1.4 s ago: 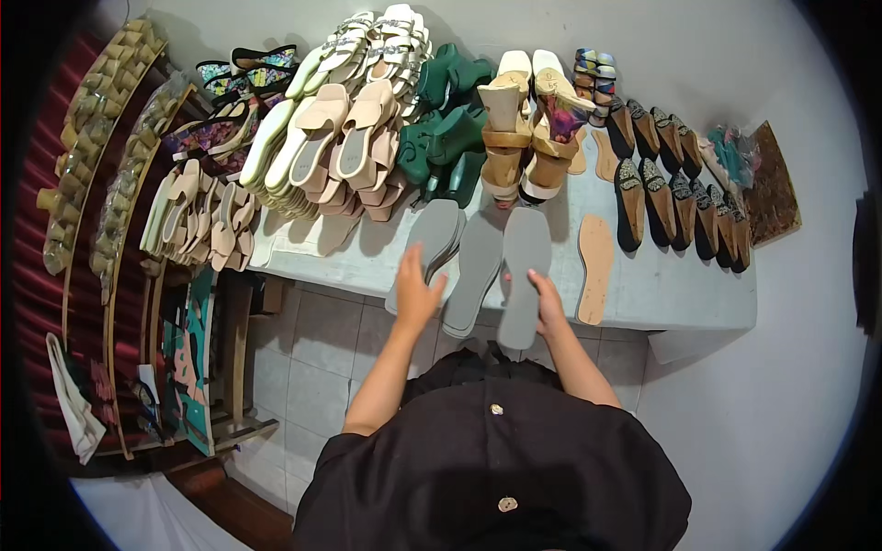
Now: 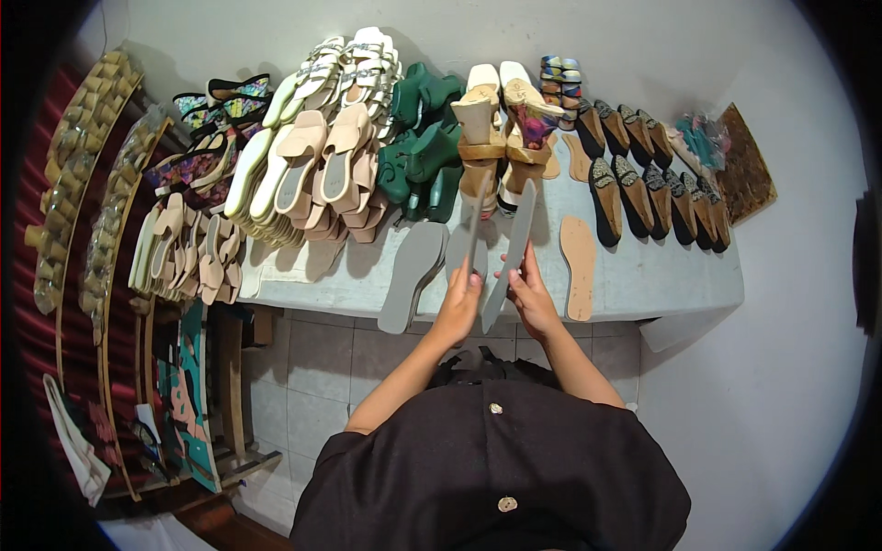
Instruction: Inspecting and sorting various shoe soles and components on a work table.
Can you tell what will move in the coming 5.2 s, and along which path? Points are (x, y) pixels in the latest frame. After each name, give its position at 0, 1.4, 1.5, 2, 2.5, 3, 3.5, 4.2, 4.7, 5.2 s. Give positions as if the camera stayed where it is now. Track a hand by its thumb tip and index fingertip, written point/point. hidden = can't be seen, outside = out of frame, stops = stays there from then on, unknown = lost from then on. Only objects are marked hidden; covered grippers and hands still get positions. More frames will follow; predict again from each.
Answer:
grey insole with tan underside: (513, 255) (556, 264) (564, 263) (594, 265) (583, 253) (582, 256) (580, 259) stops
grey insole with tan underside: (473, 245) (551, 268) (559, 268) (590, 270) hidden hidden hidden hidden hidden hidden
grey insole with tan underside: (411, 275) (411, 275) (411, 275) (411, 275) (411, 275) (411, 275) (413, 266) (406, 276) (393, 276) (408, 261)
grey insole with tan underside: (463, 283) (463, 283) (463, 283) (463, 283) (463, 283) (463, 283) (463, 283) (462, 281) (463, 282) (451, 263)
left hand: (474, 276)/(479, 267) (540, 319)/(525, 271) (542, 321)/(531, 282) (562, 332)/(566, 328) (494, 294)/(486, 265) (428, 288)/(414, 267) (420, 285)/(389, 259) (413, 289)/(406, 273) (392, 272)/(401, 271) (393, 255)/(420, 256)
right hand: (514, 269)/(525, 239) (559, 279)/(557, 264) (569, 277)/(569, 263) (557, 297)/(588, 284) (572, 282)/(595, 265) (570, 283)/(592, 272) (568, 284)/(592, 271) (465, 303)/(486, 304) (475, 303)/(490, 302) (474, 282)/(481, 279)

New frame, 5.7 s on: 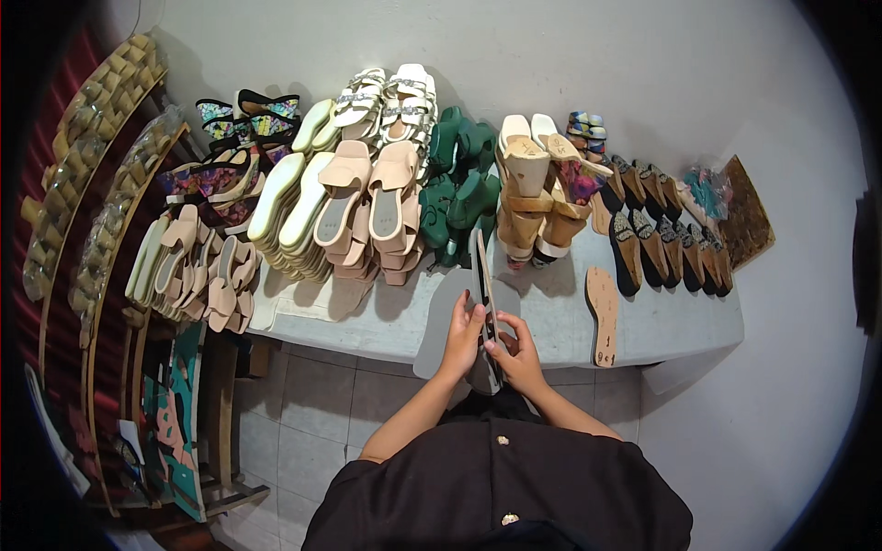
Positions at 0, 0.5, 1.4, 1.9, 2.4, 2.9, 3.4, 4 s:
grey insole with tan underside: (481, 303) (497, 289) (515, 317) (513, 330) (525, 325) (553, 313) (607, 306) (605, 310)
grey insole with tan underside: (491, 303) (537, 290) hidden hidden hidden hidden hidden hidden
left hand: (479, 306)/(468, 295) (500, 316)/(502, 300) (518, 323)/(494, 292) (478, 283)/(503, 270) (501, 303)/(515, 278) (483, 270)/(493, 253) (452, 300)/(452, 292) (444, 316)/(443, 309)
right hand: (489, 345)/(497, 321) (496, 348)/(505, 320) (520, 352)/(521, 336) (526, 356)/(521, 339) (517, 367)/(540, 336) (543, 362)/(568, 335) (598, 330)/(617, 319) (593, 334)/(616, 324)

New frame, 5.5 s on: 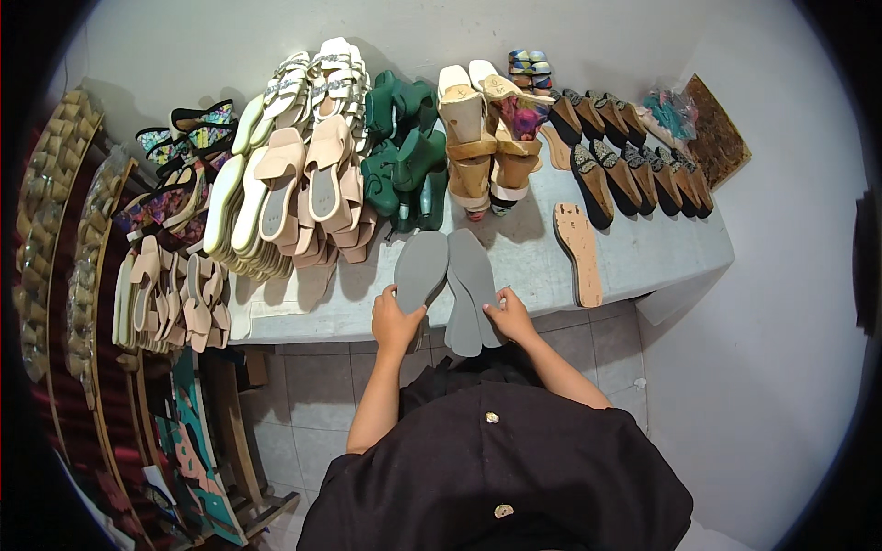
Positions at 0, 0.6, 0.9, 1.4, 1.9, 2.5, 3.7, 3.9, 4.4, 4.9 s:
grey insole with tan underside: (416, 282) (388, 276) (396, 274) (445, 272) (446, 266) (442, 266) hidden hidden hidden hidden
grey insole with tan underside: (474, 282) (488, 275) (489, 265) (456, 263) (450, 258) (447, 262) (591, 232) (593, 232) (584, 242) (585, 240)
left hand: (421, 311)/(394, 290) (400, 288)/(393, 284) (393, 283)/(409, 277) (459, 297)/(454, 269) (467, 302)/(458, 269) (476, 306)/(459, 277) (552, 271)/(544, 252) (516, 267)/(512, 256) (481, 272)/(478, 261) (453, 279)/(446, 265)
right hand: (484, 308)/(496, 304) (500, 300)/(507, 295) (500, 292)/(497, 269) (475, 315)/(473, 281) (470, 318)/(467, 283) (471, 318)/(465, 286) (577, 288)/(600, 262) (579, 280)/(602, 258) (572, 284)/(595, 261) (569, 267)/(603, 243)

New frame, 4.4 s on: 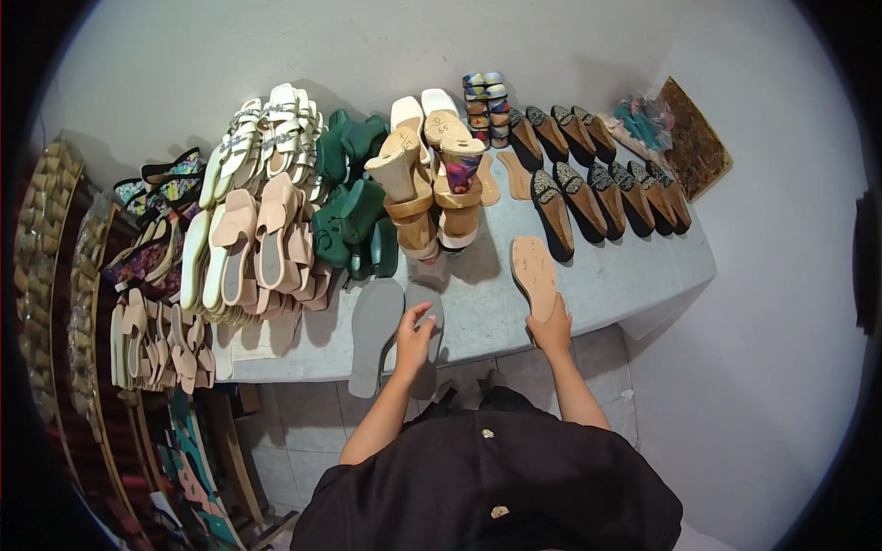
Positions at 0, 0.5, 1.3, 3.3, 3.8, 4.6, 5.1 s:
grey insole with tan underside: (372, 335) (372, 335) (377, 329) (400, 336) (409, 333) (494, 280) (539, 277)
grey insole with tan underside: (427, 337) (427, 337) (427, 334) (409, 331) (416, 329) (500, 282) hidden
left hand: (432, 319)/(430, 307) (404, 327)/(398, 314) (377, 364)/(351, 347) (417, 379)/(400, 346) (428, 363)/(418, 338) (514, 329)/(489, 297) (452, 324)/(448, 308)
right hand: (532, 320)/(557, 294) (526, 306)/(561, 280) (431, 361)/(452, 356) (419, 383)/(418, 342) (430, 378)/(430, 337) (497, 350)/(530, 316) (532, 328)/(564, 300)

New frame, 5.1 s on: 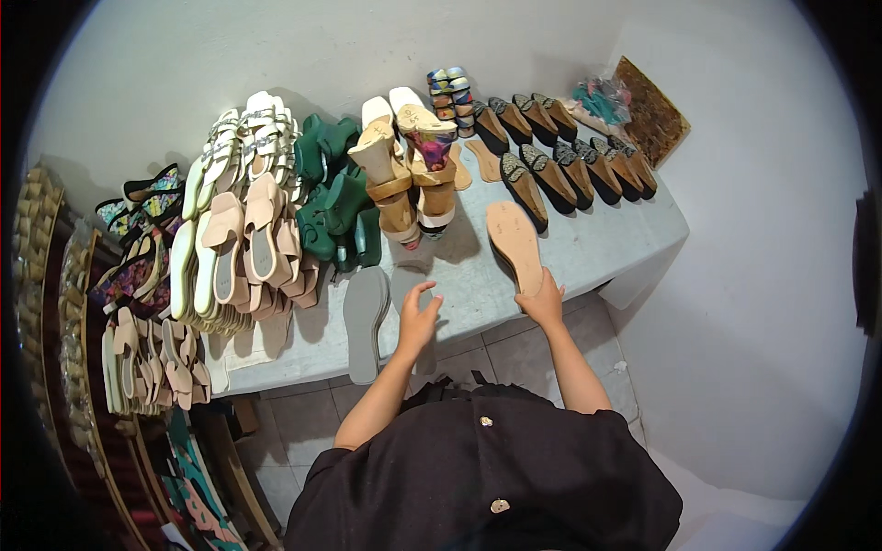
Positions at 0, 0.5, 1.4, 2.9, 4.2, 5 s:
grey insole with tan underside: (364, 322) (364, 322) (367, 317) (355, 316) (388, 333) (388, 327)
grey insole with tan underside: (409, 292) (409, 292) (394, 325) (426, 372) (363, 431) (376, 399)
left hand: (441, 299)/(435, 286) (406, 314)/(403, 306) (376, 349)/(349, 336) (367, 342)/(347, 339) (424, 370)/(405, 342) (421, 339)/(395, 324)
right hand: (518, 298)/(545, 268) (507, 277)/(544, 245) (428, 328)/(447, 312) (445, 331)/(453, 329) (426, 370)/(417, 345) (438, 367)/(435, 347)

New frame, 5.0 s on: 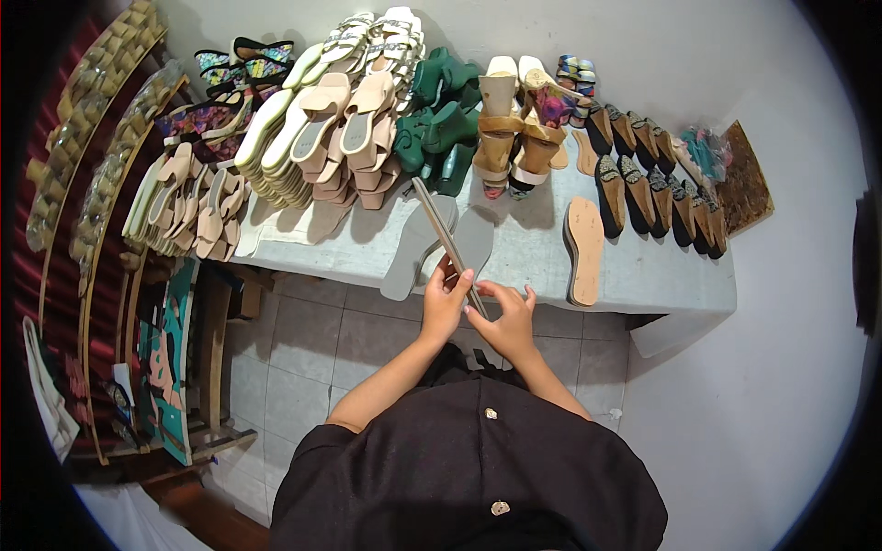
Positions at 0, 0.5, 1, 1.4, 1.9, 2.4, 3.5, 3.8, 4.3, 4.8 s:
grey insole with tan underside: (448, 248) (580, 242) (586, 251) stops
grey insole with tan underside: (412, 248) (412, 248) (412, 248) (412, 248) (412, 248) (420, 242) (451, 234) (467, 233) (469, 227) (479, 225)
grey insole with tan underside: (474, 241) (474, 241) (474, 241) (474, 241) (474, 241) (465, 259) (475, 242) (473, 238) (467, 239) (493, 234)
left hand: (472, 275)/(451, 254) (483, 271)/(475, 253) (435, 258)/(428, 246) (433, 266)/(426, 257) (406, 280)/(385, 260) (408, 281)/(389, 266) (440, 285)/(431, 271) (458, 298)/(449, 276) (456, 307)/(455, 281) (482, 319)/(473, 280)
right hand: (475, 310)/(481, 289) (576, 284)/(579, 279) (598, 280)/(595, 278) (595, 280)/(598, 279) (537, 277)/(545, 266) (458, 294)/(475, 304) (482, 291)/(488, 294) (465, 298)/(474, 290) (460, 305)/(476, 261) (490, 301)/(490, 267)

